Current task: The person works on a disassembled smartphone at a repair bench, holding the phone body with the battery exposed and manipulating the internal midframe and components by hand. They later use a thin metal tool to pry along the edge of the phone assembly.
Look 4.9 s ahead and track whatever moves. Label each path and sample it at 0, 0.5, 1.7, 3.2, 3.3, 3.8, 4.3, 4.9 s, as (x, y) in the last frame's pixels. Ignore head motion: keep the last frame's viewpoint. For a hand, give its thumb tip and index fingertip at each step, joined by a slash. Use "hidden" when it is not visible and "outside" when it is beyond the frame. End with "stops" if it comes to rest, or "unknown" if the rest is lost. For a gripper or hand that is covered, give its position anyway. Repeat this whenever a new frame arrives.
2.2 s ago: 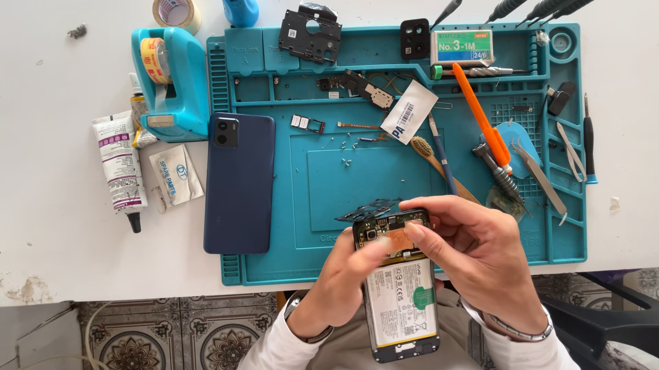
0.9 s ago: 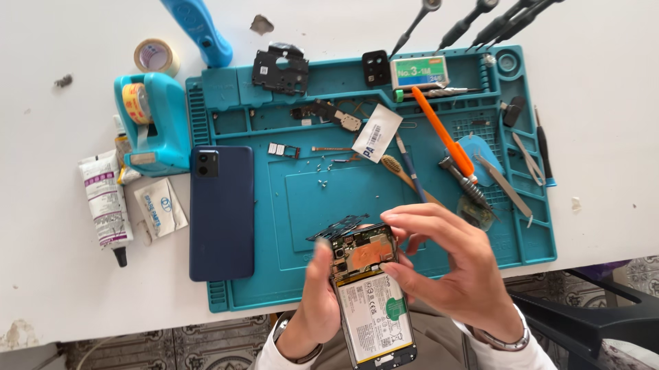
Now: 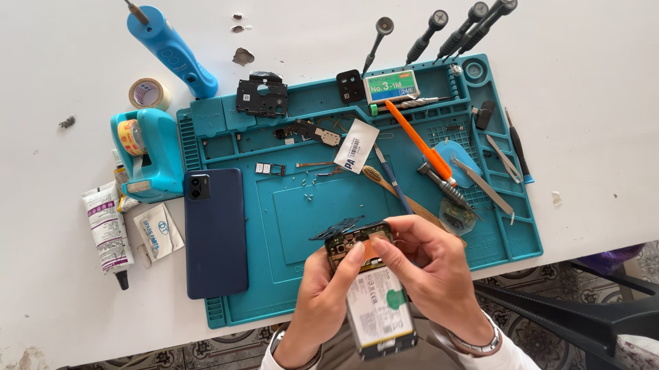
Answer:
opened smartphone body with exposed battery: (372, 290) (369, 281) (349, 301) (323, 278) (322, 277) (326, 273) (329, 281) (335, 288)
motherboard with copper-colored shield: (361, 248) (363, 244) (348, 251) (299, 240) (298, 240) (304, 236) (309, 242) (321, 244)
black perforated plastic motherboard cover: (338, 228) (341, 222) (333, 214) (260, 227) (262, 229) (266, 228) (273, 223) (292, 221)
thin blue-handled metal pry tool: (392, 180) (392, 180) (392, 180) (390, 230) (387, 223) (384, 225) (387, 212) (394, 202)
left hand: (354, 253)/(375, 248) (363, 245)/(377, 243) (305, 248)/(352, 233) (271, 256)/(293, 199) (273, 255)/(296, 198) (271, 255)/(297, 200) (259, 254)/(305, 199) (273, 243)/(328, 203)
right hand: (378, 246)/(376, 232) (384, 241)/(378, 227) (395, 216)/(386, 203) (430, 241)/(432, 228) (425, 236)/(425, 223) (422, 235)/(423, 222) (421, 214)/(418, 208) (406, 206)/(392, 199)

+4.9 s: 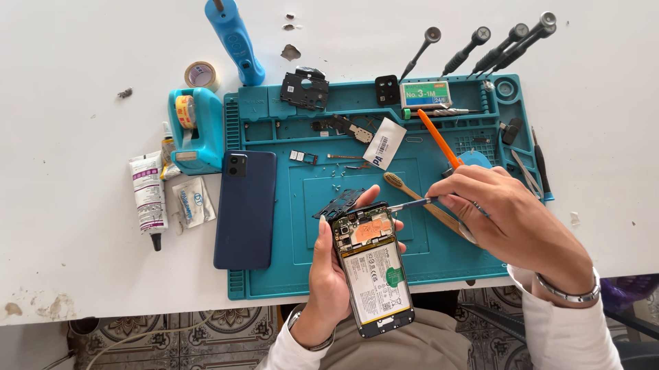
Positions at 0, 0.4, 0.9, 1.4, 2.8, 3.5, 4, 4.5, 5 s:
motherboard with copper-colored shield: (364, 228) (366, 226) (368, 227) (371, 234) (446, 240) (378, 230) (375, 229) (376, 229) (372, 221)
black perforated plastic motherboard cover: (339, 203) (339, 202) (342, 202) (347, 204) (351, 202) (353, 206) (349, 206) stops
thin blue-handled metal pry tool: (437, 197) (438, 181) hidden hidden (434, 189) stops
left hand: (321, 220)/(373, 192) (329, 221)/(374, 193) (331, 221)/(378, 194) (331, 221)/(377, 197) (324, 214)/(382, 195) (330, 219)/(381, 203) (331, 220)/(382, 206) (372, 242)/(382, 209) (362, 236)/(380, 208)
right hand: (446, 203)/(433, 196) (456, 193)/(450, 186) (400, 229)/(398, 193) (393, 235)/(399, 218) (448, 261)/(448, 219) (387, 262)/(385, 208) (382, 259)/(383, 219) (387, 255)/(386, 218) (394, 265)/(406, 238)

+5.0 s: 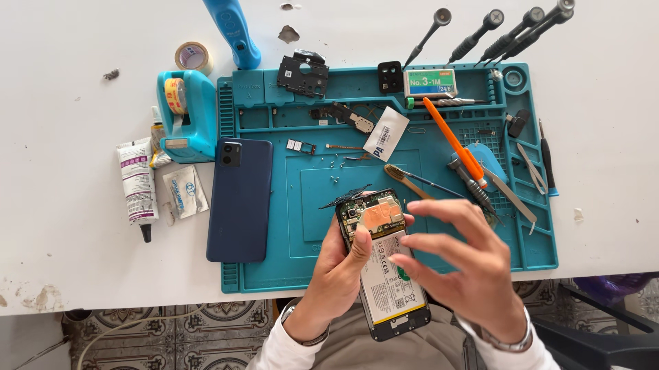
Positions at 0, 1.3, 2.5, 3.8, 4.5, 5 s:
left hand: (360, 232)/(378, 202) (363, 234)/(379, 201) (348, 228)/(365, 202) (352, 222)/(371, 201) (361, 230)/(374, 204) (361, 230)/(373, 201)
right hand: (392, 263)/(405, 235) (397, 263)/(403, 237) (386, 249)/(387, 223) (385, 270)/(379, 240) (394, 258)/(395, 229) (394, 263)/(397, 233)

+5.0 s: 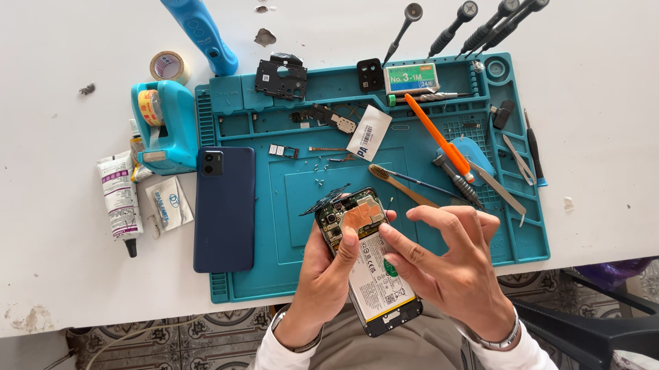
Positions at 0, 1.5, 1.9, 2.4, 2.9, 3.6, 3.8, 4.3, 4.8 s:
right hand: (385, 263)/(385, 233) (366, 268)/(378, 235) (368, 267)/(377, 235) (369, 266)/(378, 233) (377, 255)/(381, 235) (377, 240)/(381, 223) (377, 240)/(381, 222) (379, 241)/(381, 224) (379, 246)/(380, 233)

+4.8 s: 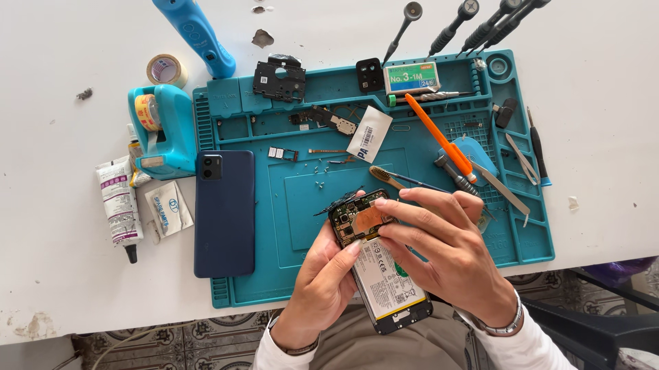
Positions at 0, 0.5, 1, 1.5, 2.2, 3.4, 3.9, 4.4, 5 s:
opened smartphone body with exposed battery: (380, 262) (376, 269) (375, 277) (381, 276) (383, 277) (384, 226) (423, 241) (409, 235) (376, 242)
motherboard with copper-colored shield: (362, 218) (365, 224) (371, 233) (378, 238) (381, 235) (358, 202) (397, 221) (381, 215) (362, 197)
black perforated plastic motherboard cover: (340, 200) (346, 204) (349, 206) (356, 212) (359, 206) (327, 194) (304, 218) (315, 221) (312, 221)
left hand: (354, 246)/(359, 197) (354, 229)/(372, 218) (362, 232)/(377, 226) (369, 232)/(384, 224) (370, 228)/(385, 224) (300, 243)/(353, 213) (306, 225)/(319, 228) (325, 230)/(295, 230) (364, 232)/(371, 216)
right hand: (381, 249)/(383, 235) (380, 257)/(384, 244) (382, 270)/(386, 252) (390, 231)/(392, 205) (395, 228)/(390, 214) (379, 273)/(390, 183) (424, 286)/(428, 199) (411, 278)/(415, 193) (384, 269)/(403, 197)

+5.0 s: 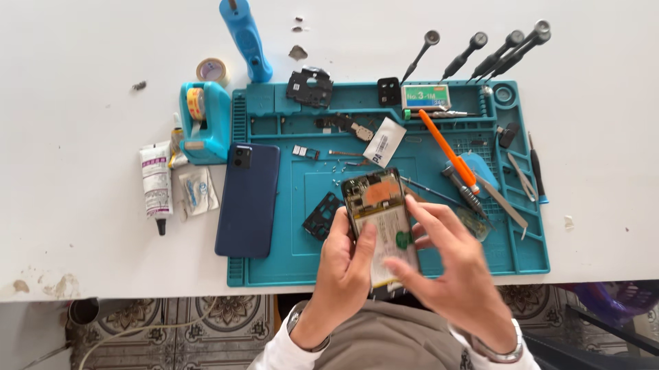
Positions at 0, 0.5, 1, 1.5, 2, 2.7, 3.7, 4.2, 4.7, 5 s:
opened smartphone body with exposed battery: (382, 234) (390, 247) (390, 250) (382, 253) (386, 253) (384, 250) (387, 254) (393, 258) (389, 255) (388, 246)
motherboard with copper-colored shield: (373, 192) (392, 202) (394, 207) (383, 214) (387, 217) (384, 211) (386, 202) (386, 203) (386, 204) (379, 200)
left hand: (371, 223)/(379, 211) (389, 231)/(393, 208) (389, 233)/(396, 217) (368, 215)/(380, 222) (380, 213)/(387, 223) (374, 204)/(390, 213) (374, 205)/(391, 202) (375, 213)/(387, 204) (372, 208)/(388, 206) (371, 212)/(385, 202)
right hand: (387, 260)/(409, 195) (388, 228)/(389, 187) (385, 229)/(389, 192) (393, 219)/(388, 185) (396, 219)/(397, 218) (394, 216)/(392, 215) (398, 195)/(386, 211) (398, 196)/(385, 205) (401, 197)/(386, 209) (433, 167)/(403, 191)

